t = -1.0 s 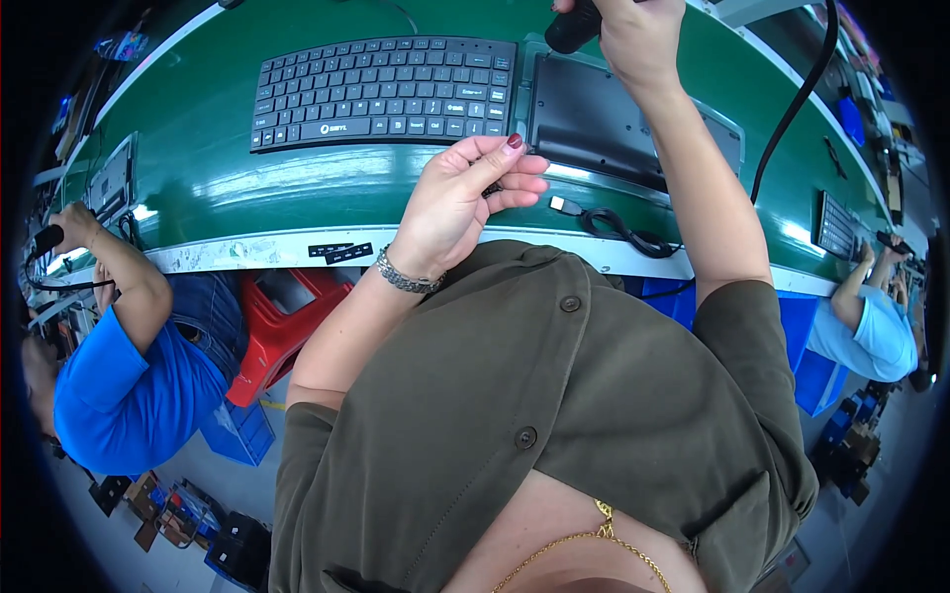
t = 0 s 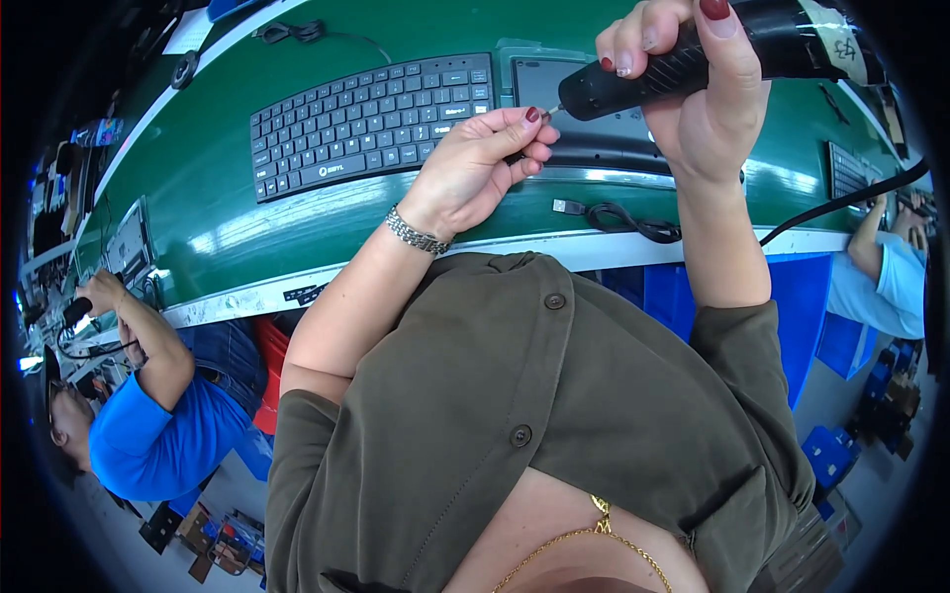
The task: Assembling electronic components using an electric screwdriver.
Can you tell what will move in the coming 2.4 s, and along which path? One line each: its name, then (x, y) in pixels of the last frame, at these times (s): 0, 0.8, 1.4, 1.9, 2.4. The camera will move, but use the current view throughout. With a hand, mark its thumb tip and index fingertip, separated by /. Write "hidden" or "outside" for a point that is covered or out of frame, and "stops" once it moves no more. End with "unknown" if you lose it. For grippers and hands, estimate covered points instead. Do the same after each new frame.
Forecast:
black electric screwdriver: (710, 56) (698, 23) (671, 8) (336, 89) (189, 206)
bunch of small black screws: (514, 156) (475, 153) (425, 160) (370, 207) hidden
left hand: (523, 122)/(542, 124) (487, 116)/(508, 121) (438, 127)/(456, 117) (365, 175)/(382, 161) (314, 226)/(325, 208)
right hand: (692, 10)/outside outside outside (309, 76)/(269, 43) (181, 210)/(161, 182)

